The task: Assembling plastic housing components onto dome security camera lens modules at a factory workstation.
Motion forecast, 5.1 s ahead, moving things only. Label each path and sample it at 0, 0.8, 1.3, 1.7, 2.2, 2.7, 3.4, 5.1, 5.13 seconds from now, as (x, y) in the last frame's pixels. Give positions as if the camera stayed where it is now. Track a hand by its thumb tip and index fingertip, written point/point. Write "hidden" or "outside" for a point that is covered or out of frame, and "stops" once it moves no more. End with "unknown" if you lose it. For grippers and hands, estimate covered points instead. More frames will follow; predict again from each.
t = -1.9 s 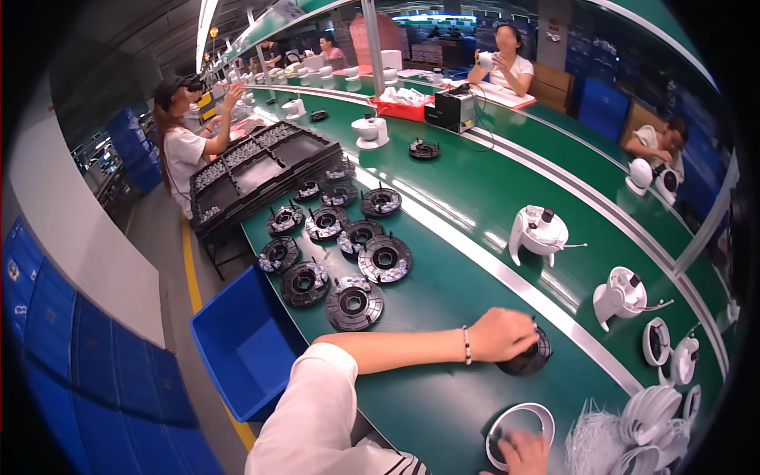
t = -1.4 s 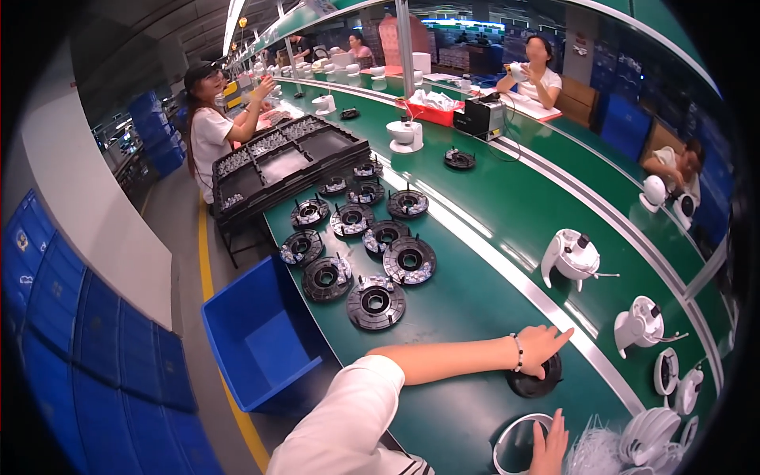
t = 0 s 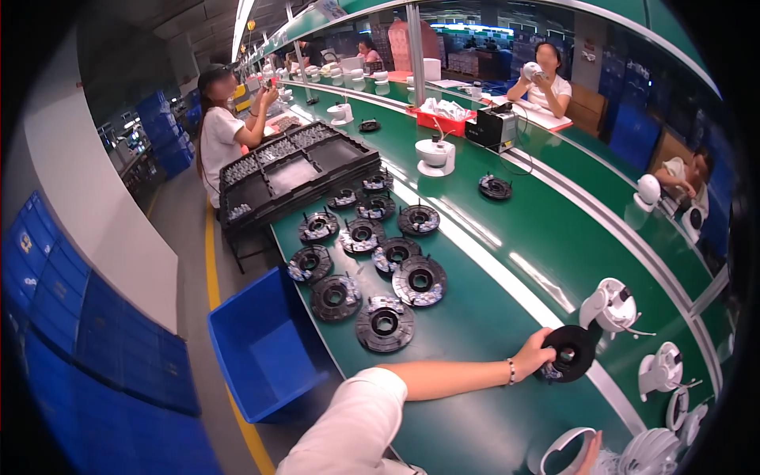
black round lens module: (565, 354) (550, 337) (580, 373) (579, 371) (585, 401) (560, 401) stops
white plastic housing ring: (568, 455) (561, 451) (587, 415) (580, 411) (591, 412) (565, 405) (564, 407) (559, 402) (559, 403)
left hand: (553, 354)/(560, 340) (533, 308)/(555, 313) (568, 349)/(583, 351) (569, 362)/(578, 357) (587, 371)/(598, 389) (574, 366)/(588, 387) (576, 377)/(593, 396) (572, 363)/(590, 392) (572, 366)/(588, 392)
right hand: (538, 472)/(597, 435) (533, 473)/(596, 434) (605, 424)/(604, 413) (599, 419)/(602, 404) (574, 428)/(624, 408) (540, 436)/(605, 395) (541, 430)/(604, 394) (538, 415)/(598, 388) (538, 415)/(598, 387)

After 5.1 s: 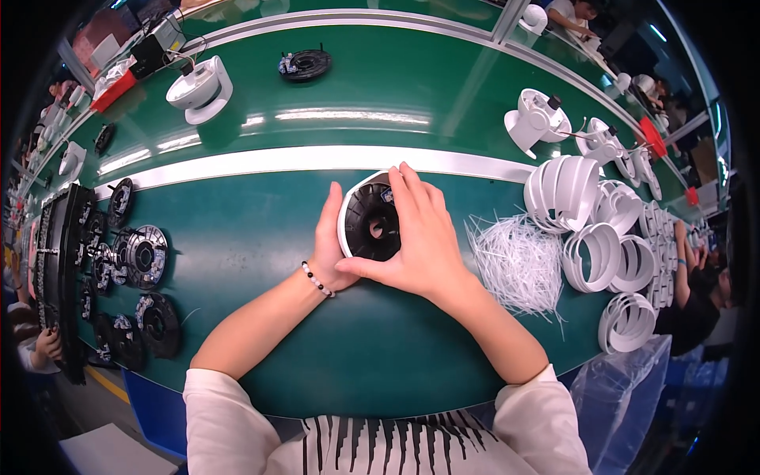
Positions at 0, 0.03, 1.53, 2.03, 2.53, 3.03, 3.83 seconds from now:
black round lens module: (375, 224) (376, 225) (455, 103) (596, 128) stops
white plastic housing ring: (374, 222) (375, 222) (442, 106) (583, 131) stops
black round lens module: (305, 65) (305, 65) (305, 65) (363, 81) (389, 91) (407, 195) (403, 189)
white plastic housing ring: (590, 256) (590, 256) (566, 256) (595, 264) (444, 285) (423, 298) (416, 203)
left hand: (330, 178)/(394, 185) (333, 180)/(394, 187) (385, 91)/(385, 95) (349, 84)/(338, 65) (352, 86)/(348, 75) (346, 169)/(362, 158) (387, 228)/(382, 178)
right hand: (351, 264)/(402, 172) (351, 264)/(402, 172) (545, 289)/(550, 283) (556, 286)/(567, 287) (393, 328)/(408, 322) (391, 346)/(384, 276) (420, 204)/(450, 175)

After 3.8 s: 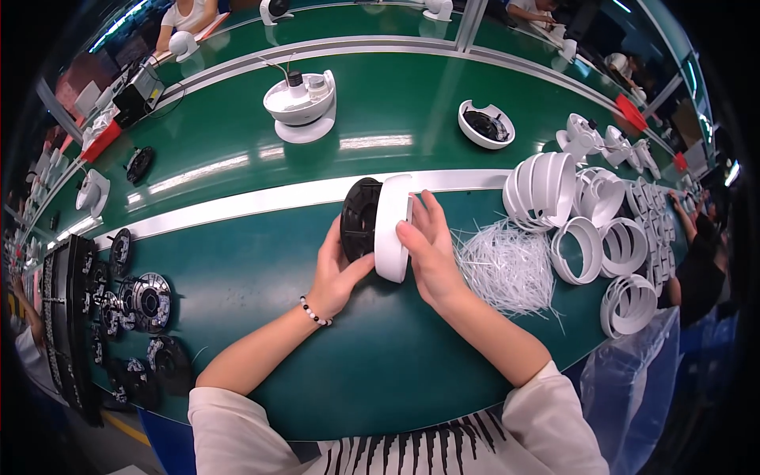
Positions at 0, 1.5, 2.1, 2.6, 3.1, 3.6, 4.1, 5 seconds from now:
black round lens module: (362, 221) (374, 227) (366, 241) (353, 241) (306, 263) (295, 236) (307, 240) (367, 254)
white plastic housing ring: (394, 227) (382, 236) (372, 245) (355, 241) (339, 251) (313, 236) (322, 240) (377, 248)
left hand: (370, 254)/(360, 207) (339, 217)/(380, 211) (327, 209)/(377, 213) (304, 200)/(376, 211) (346, 223)/(376, 201) (317, 237)/(345, 219) (323, 230)/(355, 211) (346, 204)/(371, 210)
right hand: (395, 228)/(425, 194) (364, 265)/(407, 188) (356, 282)/(397, 197) (344, 295)/(381, 190) (347, 286)/(386, 189) (324, 284)/(353, 179) (332, 287)/(366, 180) (415, 279)/(406, 259)

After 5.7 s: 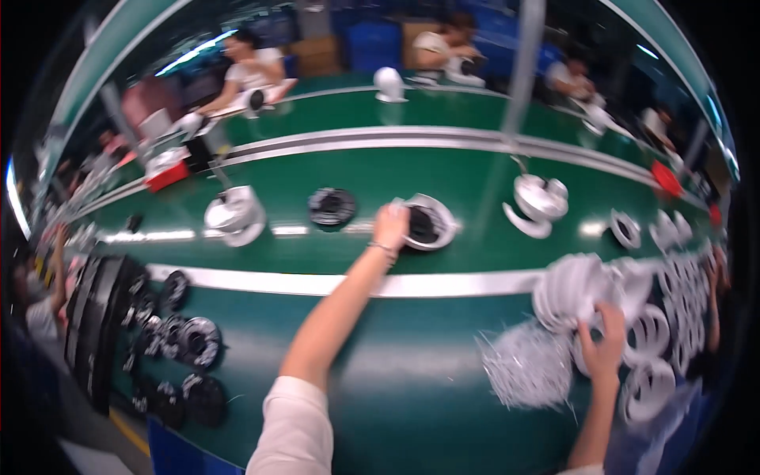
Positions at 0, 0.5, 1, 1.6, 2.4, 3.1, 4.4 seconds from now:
black round lens module: (425, 223) (563, 257) stops
white plastic housing ring: (427, 223) (563, 257) stops
black round lens module: (331, 207) (355, 207) (369, 212) (389, 233) (376, 332) (419, 325) (406, 343)
white plastic housing ring: (594, 347) (597, 343) (597, 343) (542, 361) (442, 391) (442, 328) (415, 345)
left hand: (410, 207)/(407, 212) (351, 193)/(336, 188) (356, 200)/(349, 190) (375, 231)/(366, 204) (359, 342)/(329, 291) (411, 345)/(399, 322) (375, 313)/(420, 316)
right hand: (586, 330)/(600, 310) (585, 376)/(591, 366) (592, 367)/(594, 364) (524, 409)/(529, 403) (437, 430)/(434, 364) (427, 360)/(477, 303) (401, 389)/(447, 311)

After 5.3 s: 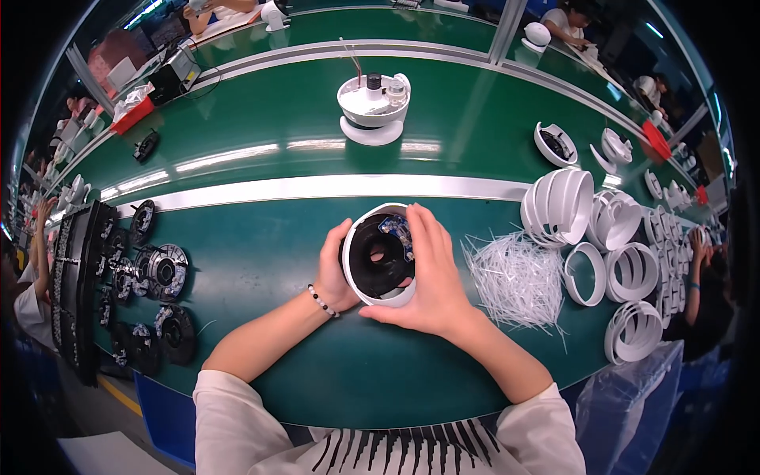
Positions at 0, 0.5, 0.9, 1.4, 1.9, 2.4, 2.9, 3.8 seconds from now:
black round lens module: (380, 254) (384, 255) (379, 261) (374, 260) (374, 267) (384, 265) (345, 135) (458, 132)
white plastic housing ring: (382, 255) (387, 255) (382, 260) (374, 258) (373, 267) (385, 264) (347, 135) (458, 132)
black round lens module: (146, 145) (146, 145) (146, 145) (146, 145) (146, 145) (146, 145) (146, 145) (186, 124)
white plastic housing ring: (584, 274) (584, 274) (584, 274) (584, 274) (584, 274) (584, 274) (584, 274) (454, 325)
left hand: (345, 217)/(394, 219) (345, 217)/(398, 220) (342, 210)/(393, 219) (344, 212)/(392, 221) (345, 216)/(390, 231) (365, 254)/(387, 238) (321, 116)/(333, 117) (221, 145)/(215, 126)
right hand: (373, 307)/(416, 211) (372, 306)/(410, 214) (363, 299)/(384, 210) (356, 295)/(396, 194) (362, 312)/(379, 208) (370, 309)/(389, 225) (562, 295)/(578, 279) (422, 356)/(432, 356)

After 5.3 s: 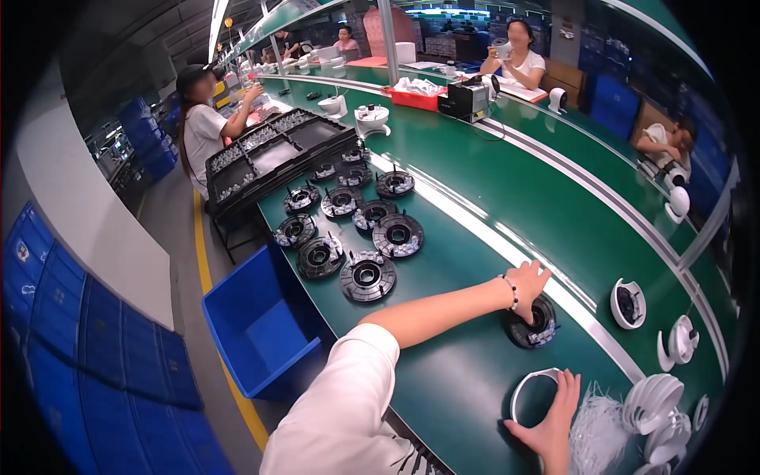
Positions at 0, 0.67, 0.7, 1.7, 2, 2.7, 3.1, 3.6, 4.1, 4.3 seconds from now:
black round lens module: (530, 319) (552, 302) (554, 304) (571, 320) (566, 318) (573, 318) (561, 318) (555, 317) (575, 341) (602, 364)
white plastic housing ring: (540, 401) (559, 375) (563, 377) (567, 337) (560, 336) (547, 329) (535, 329) (530, 329) (546, 334) (573, 355)
left hand: (530, 319)/(545, 274) (529, 314)/(527, 301) (530, 316)/(528, 301) (543, 321)/(551, 291) (540, 314)/(547, 291) (537, 285)/(561, 317) (529, 285)/(556, 313) (525, 296)/(546, 317) (549, 310)/(563, 320) (581, 319)/(591, 335)
right hand: (513, 425)/(566, 374) (539, 391)/(593, 363) (542, 392)/(595, 365) (542, 348)/(601, 326) (534, 351)/(596, 320) (521, 344)/(579, 318) (505, 348)/(569, 313) (505, 350)/(563, 309) (517, 352)/(587, 325) (567, 391)/(631, 363)

